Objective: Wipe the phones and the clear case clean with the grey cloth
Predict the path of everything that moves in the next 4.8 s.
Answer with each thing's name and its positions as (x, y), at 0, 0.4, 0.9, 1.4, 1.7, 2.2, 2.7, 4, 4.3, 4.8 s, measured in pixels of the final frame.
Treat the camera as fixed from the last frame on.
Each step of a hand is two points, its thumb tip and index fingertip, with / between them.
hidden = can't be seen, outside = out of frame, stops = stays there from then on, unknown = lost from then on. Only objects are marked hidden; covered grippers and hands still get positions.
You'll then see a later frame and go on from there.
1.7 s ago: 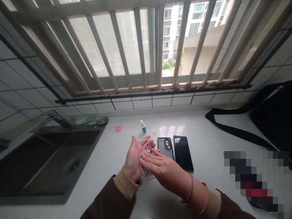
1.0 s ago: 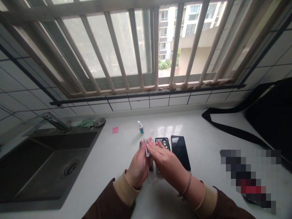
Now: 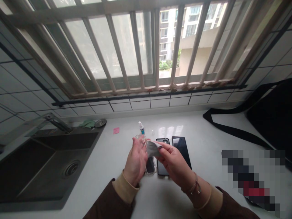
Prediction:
clear phone case: (146, 156) (150, 160) (133, 154) (144, 155) (150, 161) (134, 151) (147, 163) (154, 162) (153, 165) (139, 153)
grey cloth: (153, 149) (150, 149) (145, 164) (161, 145) (157, 143) (150, 158) (162, 140) (157, 148) (166, 138) (149, 153)
left hand: (134, 137)/(145, 134) (141, 139)/(152, 138) (121, 138)/(133, 133) (133, 136)/(143, 138) (143, 140)/(151, 142) (120, 139)/(129, 136) (139, 138)/(155, 144) (150, 144)/(149, 145) (152, 145)/(152, 149) (133, 138)/(133, 139)
right hand: (158, 147)/(151, 142) (157, 154)/(147, 145) (152, 169)/(141, 167) (162, 142)/(158, 141) (160, 145)/(155, 139) (152, 158)/(145, 154) (164, 143)/(160, 137) (159, 145)/(154, 144) (167, 140)/(164, 136) (154, 158)/(146, 150)

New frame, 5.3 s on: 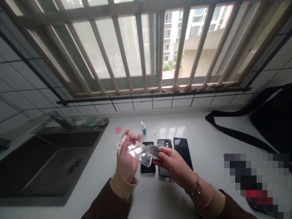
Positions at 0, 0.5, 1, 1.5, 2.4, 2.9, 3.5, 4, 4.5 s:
clear phone case: (135, 150) (131, 148) (146, 165) (140, 156) (140, 156) (151, 168) (130, 153) (126, 152) (148, 164)
grey cloth: (154, 152) (154, 158) (145, 157) (140, 169) (138, 172) (150, 147) (149, 156) (148, 166) (159, 145)
left hand: (129, 137)/(128, 133) (114, 137)/(125, 134) (135, 137)/(149, 142) (130, 136)/(143, 137) (126, 136)/(136, 136) (145, 140)/(158, 139) (116, 140)/(122, 136) (115, 138)/(115, 137) (155, 146)/(153, 141)
right hand: (155, 152)/(150, 150) (157, 153)/(151, 153) (154, 165)/(141, 156) (151, 175)/(134, 168) (149, 179)/(135, 177) (160, 158)/(147, 146) (151, 158)/(145, 154) (152, 166)/(145, 163) (161, 148)/(156, 141)

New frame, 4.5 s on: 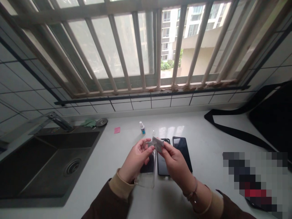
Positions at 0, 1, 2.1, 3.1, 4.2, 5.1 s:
clear phone case: (147, 164) (128, 157) (130, 161) (126, 160) stops
grey cloth: (158, 144) (151, 157) (153, 155) (162, 147) (165, 136) (150, 148)
pale pink smartphone: (148, 162) (148, 162) (148, 162) (150, 152) (158, 153) (155, 152)
left hand: (154, 146)/(152, 140) (133, 143)/(128, 140) (137, 153)/(131, 146) (156, 160)/(147, 146) (152, 141)/(164, 138) (149, 141)/(160, 140)
right hand: (160, 148)/(155, 140) (157, 155)/(149, 151) (157, 152)/(151, 149) (167, 146)/(161, 140) (168, 145)/(163, 134) (153, 159)/(146, 146)

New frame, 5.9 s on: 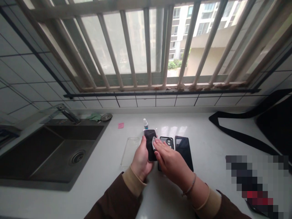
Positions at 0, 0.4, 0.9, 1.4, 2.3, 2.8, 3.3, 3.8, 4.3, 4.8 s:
grey cloth: (154, 144) (148, 153) (150, 150) (153, 144) (158, 138) (160, 136) (165, 139) (159, 145) (156, 152) (156, 150)
pale pink smartphone: (151, 145) (143, 141) (149, 141) (152, 143) (158, 151) (160, 157) (157, 148) (146, 142) (145, 139) (141, 138)
left hand: (147, 136)/(158, 136) (135, 135)/(146, 132) (143, 135)/(154, 134) (147, 135)/(157, 134) (154, 137)/(161, 133) (158, 139)/(162, 134) (152, 136)/(160, 136) (136, 134)/(148, 132) (140, 133)/(137, 125) (145, 134)/(133, 129)
right hand: (157, 154)/(151, 143) (150, 167)/(145, 156) (149, 168)/(145, 151) (152, 161)/(148, 144) (157, 151)/(155, 136) (159, 148)/(157, 133) (167, 141)/(162, 134) (155, 151)/(150, 147) (157, 148)/(153, 149) (159, 147)/(155, 149)

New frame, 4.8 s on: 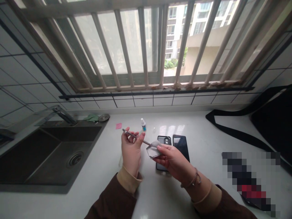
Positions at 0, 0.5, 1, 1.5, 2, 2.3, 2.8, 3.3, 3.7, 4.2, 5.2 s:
grey cloth: (153, 150) (167, 137) (159, 137) (157, 138) (154, 146) (151, 152) (148, 156) (149, 156) (158, 152) (155, 146) (148, 150)
pale pink smartphone: (138, 138) (154, 155) (157, 159) (154, 158) (154, 155) (151, 153) (145, 142) (139, 142) (141, 141) (144, 139) (150, 150)
left hand: (142, 134)/(130, 129) (160, 143)/(162, 143) (165, 149)/(165, 153) (157, 140)/(164, 150) (152, 137)/(161, 140) (152, 137)/(155, 142) (141, 133)/(145, 140) (130, 133)/(137, 135) (137, 131)/(139, 133) (133, 131)/(140, 128) (146, 136)/(157, 137)
right hand: (156, 146)/(153, 148) (169, 135)/(165, 136) (164, 141)/(158, 138) (162, 146)/(156, 138) (158, 154)/(150, 145) (158, 161)/(147, 155) (158, 163)/(145, 157) (157, 163)/(145, 159) (164, 151)/(156, 150) (157, 151)/(151, 147) (154, 156)/(144, 151)

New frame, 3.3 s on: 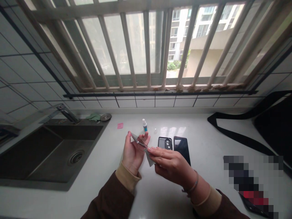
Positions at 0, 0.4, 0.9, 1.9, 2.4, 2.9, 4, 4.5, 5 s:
grey cloth: (150, 157) (159, 153) (156, 147) (149, 151) (149, 150) (153, 143) (152, 143) (158, 139) (153, 144)
pale pink smartphone: (140, 142) (143, 141) (145, 140) (151, 151) (151, 151) (154, 160) (152, 154) (155, 161) (147, 147)
left hand: (131, 133)/(139, 135) (139, 131)/(141, 134) (135, 131)/(142, 128) (148, 137)/(158, 138) (146, 136)/(156, 137) (153, 139)/(163, 140) (148, 136)/(158, 136) (154, 139)/(167, 144) (137, 136)/(149, 134)
right hand: (157, 164)/(146, 159) (166, 152)/(157, 151) (158, 152)/(152, 148) (155, 157)/(145, 152) (156, 156)/(144, 149) (159, 151)/(150, 143) (160, 152)/(149, 142) (165, 147)/(157, 137) (159, 151)/(151, 143)

